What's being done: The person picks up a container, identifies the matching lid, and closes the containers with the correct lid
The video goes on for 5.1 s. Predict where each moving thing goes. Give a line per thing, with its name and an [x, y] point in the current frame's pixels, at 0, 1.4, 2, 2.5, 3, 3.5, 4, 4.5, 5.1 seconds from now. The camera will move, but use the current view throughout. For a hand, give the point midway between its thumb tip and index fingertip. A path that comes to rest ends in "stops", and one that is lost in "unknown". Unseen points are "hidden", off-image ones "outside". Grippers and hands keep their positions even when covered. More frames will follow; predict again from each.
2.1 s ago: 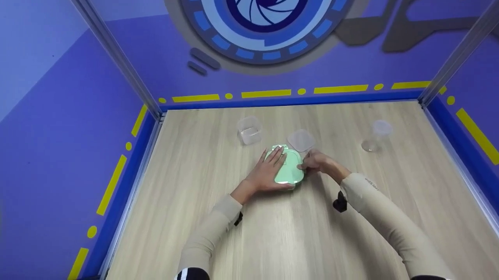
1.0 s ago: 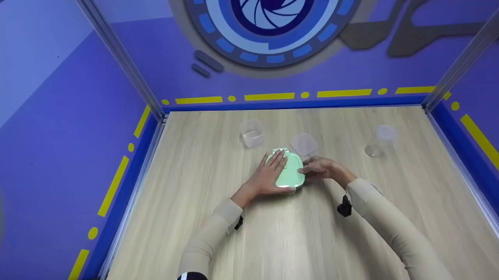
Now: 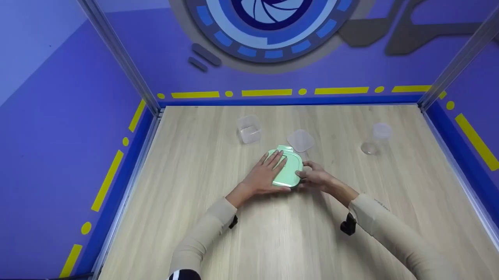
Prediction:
right hand: [300, 171] [300, 170] [303, 157] [302, 163] [299, 173] [300, 173] [302, 169] [301, 174] [299, 174]

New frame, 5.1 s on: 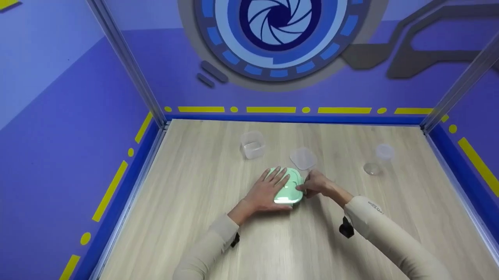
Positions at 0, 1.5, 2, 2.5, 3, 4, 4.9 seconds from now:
food container with mint green lid: [285, 186] [284, 185] [283, 188] [288, 192] [324, 184] [330, 157] [329, 156]
right hand: [301, 191] [299, 191] [296, 196] [307, 188] [345, 185] [349, 165] [348, 172]

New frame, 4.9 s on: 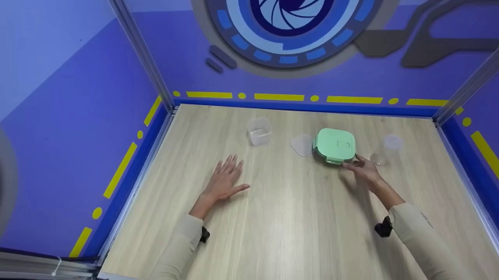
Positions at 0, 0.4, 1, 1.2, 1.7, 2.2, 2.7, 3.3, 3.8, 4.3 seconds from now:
small clear square container: [260, 131] [260, 131] [260, 131] [260, 131] [260, 131] [260, 131] [260, 131] [267, 141] [279, 167] [279, 177]
right hand: [353, 161] [353, 168] [339, 172] [334, 175] [329, 181] [326, 185] [328, 190] [329, 191] [330, 189] [327, 186]

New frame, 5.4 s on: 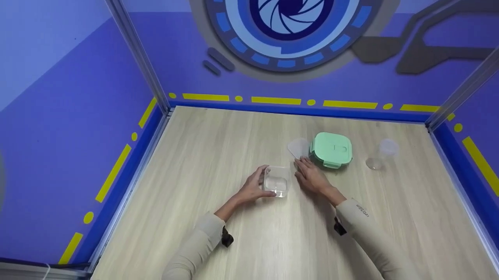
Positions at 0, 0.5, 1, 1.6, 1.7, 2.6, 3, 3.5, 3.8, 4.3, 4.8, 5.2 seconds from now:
small clear square container: [276, 181] [276, 181] [277, 180] [278, 180] [278, 180] [278, 180] [282, 181] [285, 181] stops
translucent square lid: [299, 149] [299, 160] [312, 175] [314, 176] [313, 177] [308, 176] [306, 173] [296, 176] [291, 175] [290, 173] [287, 171] [288, 177]
right hand: [299, 169] [305, 180] [326, 179] [330, 184] [331, 184] [320, 178] [316, 175] [306, 177] [298, 183] [295, 181] [296, 179] [294, 189]

